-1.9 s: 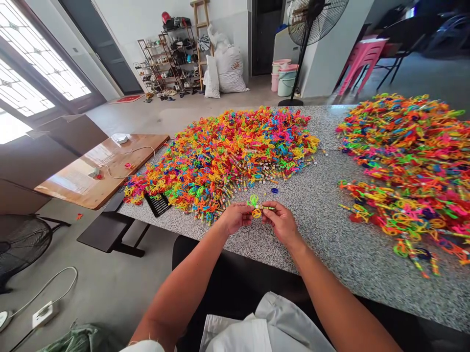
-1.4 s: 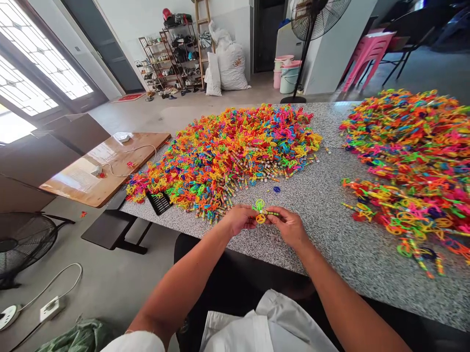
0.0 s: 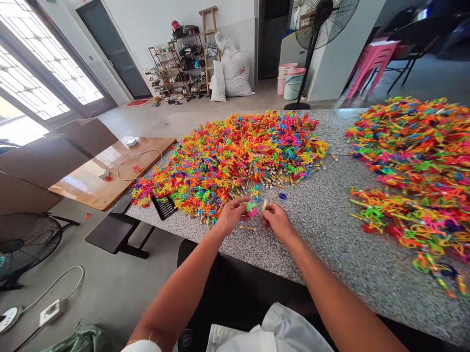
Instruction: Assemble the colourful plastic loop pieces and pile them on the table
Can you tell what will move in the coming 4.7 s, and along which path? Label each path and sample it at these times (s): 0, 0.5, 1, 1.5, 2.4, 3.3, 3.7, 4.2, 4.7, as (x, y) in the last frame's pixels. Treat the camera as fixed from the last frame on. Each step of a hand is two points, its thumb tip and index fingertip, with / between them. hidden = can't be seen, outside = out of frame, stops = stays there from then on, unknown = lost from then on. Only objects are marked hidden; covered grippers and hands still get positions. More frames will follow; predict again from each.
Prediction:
green and pink plastic loop piece: (252, 207) (270, 219) (274, 220) (275, 224) (341, 201) stops
red and navy plastic loop piece: hidden hidden hidden hidden hidden (261, 213) (267, 216) (277, 226) hidden
left hand: (248, 206)/(250, 199) (270, 225)/(272, 226) (275, 222)/(268, 226) (275, 224)/(270, 229) (230, 199)/(230, 199) (262, 210)/(256, 211) (270, 217)/(266, 220) (274, 225)/(273, 233) (232, 189)/(232, 183)
right hand: (260, 212)/(260, 210) (270, 217)/(271, 220) (282, 225)/(280, 222) (283, 226)/(281, 231) (240, 202)/(240, 199) (272, 215)/(271, 213) (277, 217)/(277, 222) (282, 226)/(281, 228) (376, 201)/(358, 210)

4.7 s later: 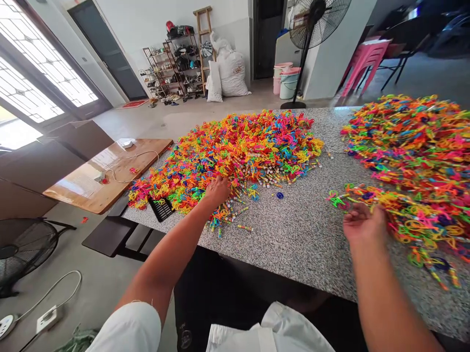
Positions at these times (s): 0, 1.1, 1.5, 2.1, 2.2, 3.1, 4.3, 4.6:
orange and blue plastic loop piece: hidden (249, 207) (255, 208) (268, 209) (293, 204) hidden hidden hidden
blue, green and yellow plastic loop piece: (253, 193) (253, 193) (253, 193) (253, 193) (253, 193) (257, 201) (270, 214) (271, 218)
left hand: (230, 190)/(230, 184) (246, 199)/(249, 200) (251, 203)/(255, 204) (268, 209)/(269, 207) (263, 202)/(262, 198) (253, 202)/(254, 198) (270, 212)/(269, 215) (270, 215)/(270, 217)
right hand: (372, 199)/(355, 208) (252, 214)/(254, 214) (259, 216)/(259, 215) (273, 220)/(274, 221) (301, 212)/(302, 215) (277, 209)/(280, 211) (280, 219)/(278, 219) (281, 220)/(279, 221)

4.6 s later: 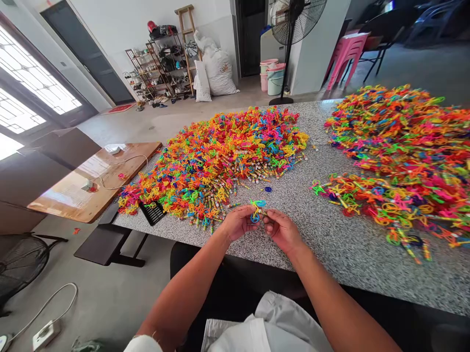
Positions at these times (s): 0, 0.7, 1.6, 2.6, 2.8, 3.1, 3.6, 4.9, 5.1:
left hand: (257, 209)/(258, 211) (265, 214)/(263, 220) (224, 194)/(222, 189) (241, 211)/(242, 197) (242, 212)/(242, 200) (242, 210)/(242, 198) (202, 191)/(197, 188) (221, 195)/(221, 201) (236, 201)/(236, 205)
right hand: (267, 213)/(266, 214) (273, 218)/(271, 219) (251, 206)/(250, 204) (248, 212)/(246, 211) (247, 213)/(246, 212) (256, 214)/(254, 214) (231, 208)/(229, 209) (243, 206)/(245, 203) (246, 204)/(247, 202)

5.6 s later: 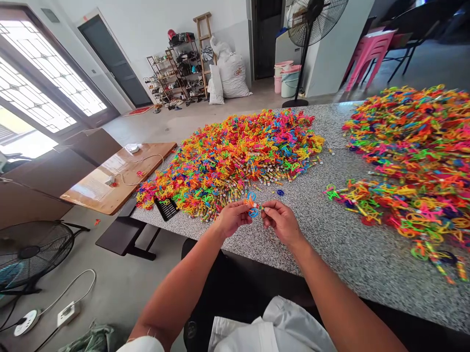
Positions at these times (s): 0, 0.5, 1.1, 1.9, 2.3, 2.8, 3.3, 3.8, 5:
orange and blue plastic loop piece: (253, 206) (257, 212) (316, 191) hidden hidden hidden hidden hidden hidden
blue and yellow-orange plastic loop piece: hidden hidden (245, 206) (233, 214) (229, 213) (245, 218) (248, 218) (274, 204) hidden
left hand: (253, 206)/(253, 207) (260, 209)/(255, 216) (243, 205)/(242, 204) (238, 221)/(234, 218) (230, 215)/(226, 213) (246, 219)/(246, 199) (248, 218)/(248, 198) (236, 204)/(234, 191) (216, 201)/(211, 201)
right hand: (264, 209)/(264, 208) (268, 213)/(266, 212) (327, 200)/(324, 199) (234, 194)/(237, 196) (238, 197)/(239, 196) (255, 218)/(251, 216) (258, 221)/(254, 215) (284, 206)/(284, 202) (232, 217)/(232, 216)

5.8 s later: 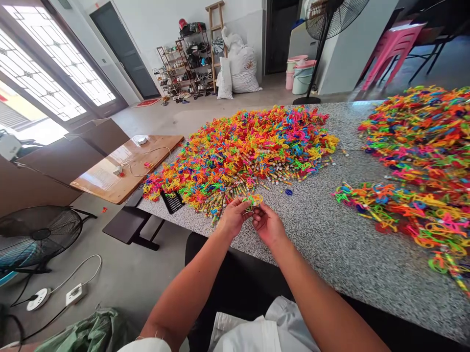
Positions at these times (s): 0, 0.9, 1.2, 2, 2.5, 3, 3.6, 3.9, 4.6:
green and yellow plastic loop piece: (253, 202) (262, 208) (264, 209) (267, 214) hidden hidden hidden hidden hidden
left hand: (253, 202)/(249, 202) (263, 207)/(259, 209) (265, 208)/(261, 210) (265, 209)/(263, 212) (215, 214)/(214, 209) (222, 204)/(222, 212) (238, 206)/(238, 202) (252, 183)/(244, 182) (260, 205)/(261, 206)
right hand: (260, 203)/(259, 206) (268, 209)/(269, 213) (273, 206)/(271, 211) (270, 216)/(271, 224) (242, 216)/(240, 217) (253, 214)/(253, 213) (264, 218)/(265, 217) (265, 220)/(267, 220) (279, 210)/(278, 207)

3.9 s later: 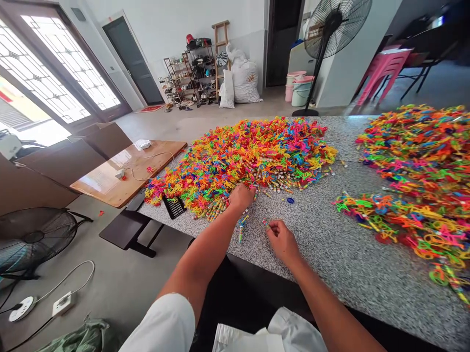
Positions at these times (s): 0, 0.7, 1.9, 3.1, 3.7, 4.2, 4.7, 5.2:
pink multicolour plastic loop piece: hidden (269, 214) (274, 233) (348, 201) hidden hidden hidden hidden
yellow, orange and red plastic loop piece: hidden hidden hidden hidden hidden (256, 201) (269, 215) (272, 221)
left hand: (254, 189)/(247, 188) (263, 212)/(264, 213) (278, 231)/(283, 220) (248, 200)/(249, 193) (234, 179)/(237, 170) (256, 206)/(250, 201) (267, 221)/(261, 208) (273, 223)/(267, 208)
right hand: (268, 227)/(270, 227) (283, 217)/(281, 214) (285, 232)/(280, 231) (349, 213)/(345, 211) (268, 201)/(267, 198) (272, 220)/(275, 219) (273, 225)/(277, 224) (279, 223)/(282, 222)

